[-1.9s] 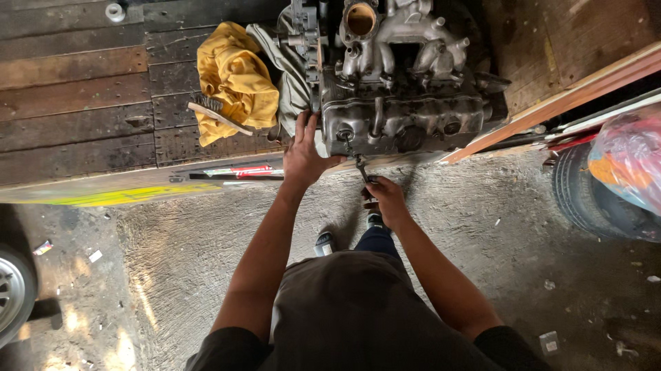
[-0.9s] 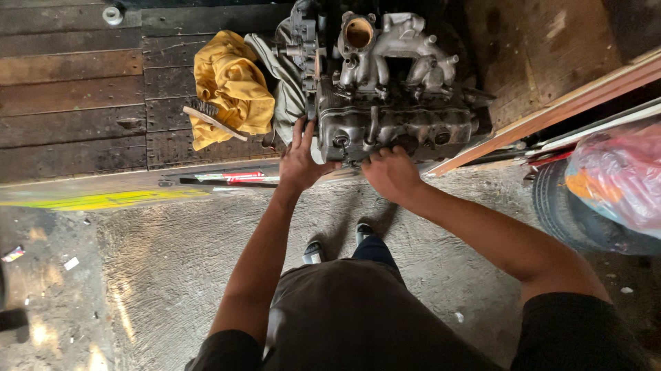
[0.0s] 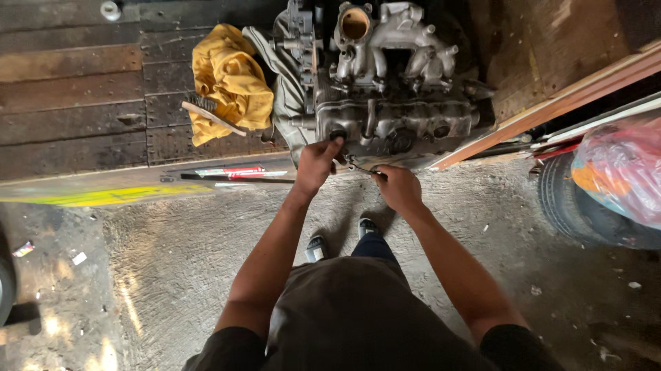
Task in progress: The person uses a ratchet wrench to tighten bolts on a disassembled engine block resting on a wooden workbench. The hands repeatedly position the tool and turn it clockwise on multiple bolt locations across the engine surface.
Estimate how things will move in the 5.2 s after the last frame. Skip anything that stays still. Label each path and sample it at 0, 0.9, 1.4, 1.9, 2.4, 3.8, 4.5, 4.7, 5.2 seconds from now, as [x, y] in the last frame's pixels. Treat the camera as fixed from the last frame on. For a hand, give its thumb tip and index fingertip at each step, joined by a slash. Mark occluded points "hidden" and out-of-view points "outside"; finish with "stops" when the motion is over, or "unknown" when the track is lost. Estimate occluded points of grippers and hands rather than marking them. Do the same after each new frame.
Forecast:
left hand: [338, 143]/[342, 157] [339, 149]/[347, 154] [329, 150]/[311, 102] [341, 154]/[307, 98] [341, 154]/[311, 100] [339, 155]/[311, 102] [333, 158]/[308, 107] [331, 158]/[306, 107] [328, 153]/[301, 104]
right hand: [373, 177]/[376, 173] [374, 174]/[377, 170] [365, 187]/[367, 181] [357, 178]/[355, 174] [363, 182]/[362, 180] [370, 183]/[369, 184] [358, 181]/[355, 179] [357, 180]/[356, 177] [367, 169]/[367, 165]

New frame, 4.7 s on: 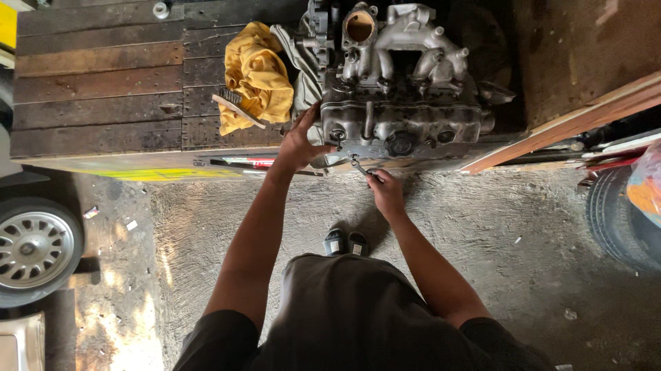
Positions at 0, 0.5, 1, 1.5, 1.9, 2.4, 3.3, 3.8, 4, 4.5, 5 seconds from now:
metal wrench: [366, 172] [365, 161] [385, 163] [367, 171] [372, 165] [360, 150] [360, 174] [368, 163] [367, 156] [373, 161] [364, 173]
right hand: [368, 177]/[367, 175] [373, 167]/[374, 162] [387, 167]/[388, 167] [369, 177]/[369, 175] [375, 171]/[381, 171] [376, 152]/[377, 143] [363, 181]/[363, 178] [376, 171]/[378, 167] [380, 171]/[373, 159] [377, 168]/[379, 164] [365, 181]/[367, 177]

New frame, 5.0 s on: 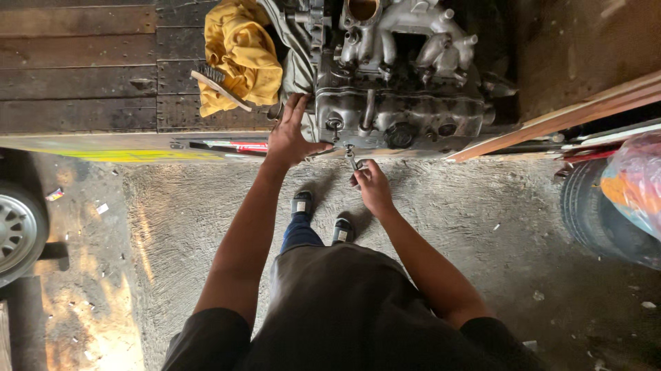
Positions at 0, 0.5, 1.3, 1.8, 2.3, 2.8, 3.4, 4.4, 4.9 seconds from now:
metal wrench: [354, 165] [354, 167] [360, 147] [374, 166] [353, 165] [364, 160] [369, 148] [362, 166] [363, 165]
right hand: [356, 173]/[357, 170] [355, 174]/[356, 168] [369, 154]/[366, 153] [376, 173]/[375, 170] [356, 175]/[355, 171] [370, 166]/[370, 164] [377, 156]/[382, 154] [364, 171]/[366, 169] [365, 171]/[367, 169]

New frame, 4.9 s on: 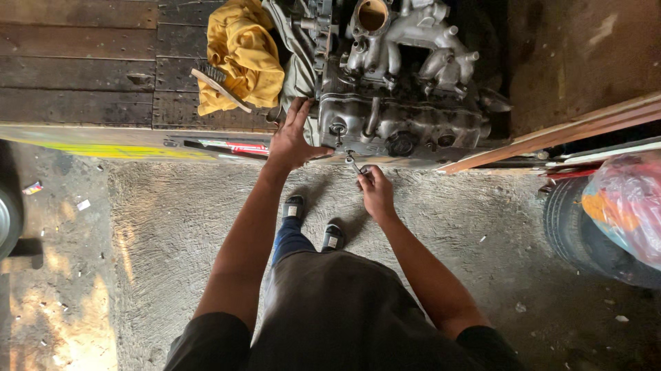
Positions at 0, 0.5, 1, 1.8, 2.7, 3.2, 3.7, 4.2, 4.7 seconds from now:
metal wrench: [357, 170] [361, 167] [356, 153] [355, 170] [362, 169] [360, 156] [360, 172] [362, 166] [368, 156]
right hand: [359, 176]/[361, 173] [363, 172]/[364, 167] [365, 168]/[364, 159] [355, 180]/[357, 178] [363, 174]/[367, 168] [372, 165]/[369, 160] [362, 180]/[363, 177] [364, 174]/[368, 171] [375, 162]/[379, 158]

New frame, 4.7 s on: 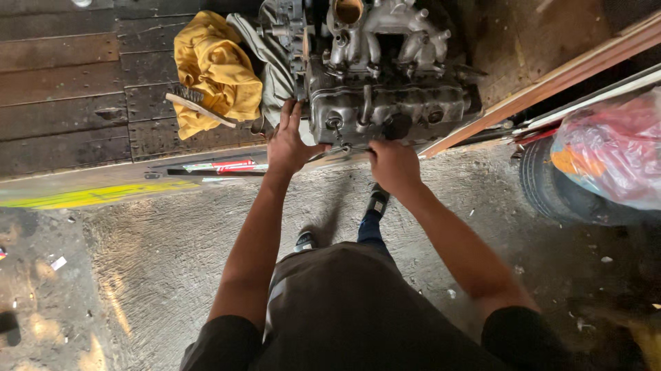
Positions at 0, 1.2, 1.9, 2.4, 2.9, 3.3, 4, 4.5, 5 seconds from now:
metal wrench: [362, 150] [355, 163] [371, 153] [351, 173] [351, 170] [360, 159] [352, 172] [353, 171] [361, 160]
right hand: [370, 156]/[373, 151] [361, 170]/[363, 167] [378, 158]/[380, 150] [354, 182]/[352, 183] [353, 176]/[352, 176] [369, 164]/[371, 162] [355, 183]/[353, 181] [357, 178]/[357, 179] [372, 165]/[372, 160]

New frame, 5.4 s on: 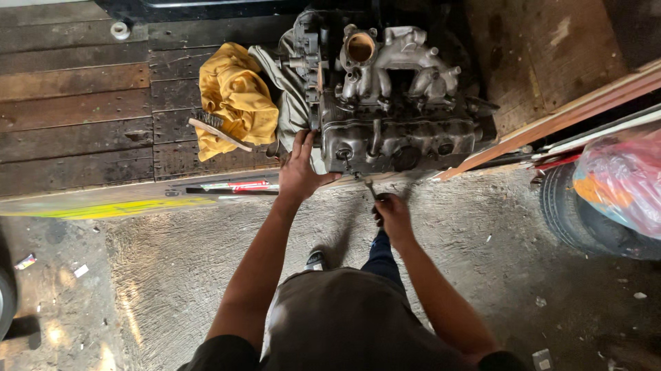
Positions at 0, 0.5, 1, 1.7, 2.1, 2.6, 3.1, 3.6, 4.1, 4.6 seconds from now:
metal wrench: [374, 193] [363, 191] [363, 190] [381, 177] [364, 191] [356, 188] [358, 189] [369, 180] [372, 170] [361, 188]
right hand: [378, 201]/[377, 200] [366, 200]/[364, 198] [366, 197]/[364, 196] [385, 185]/[387, 182] [365, 200]/[364, 197] [356, 197]/[355, 196] [359, 197]/[358, 195] [381, 187]/[379, 181] [387, 171]/[385, 170] [362, 197]/[361, 193]

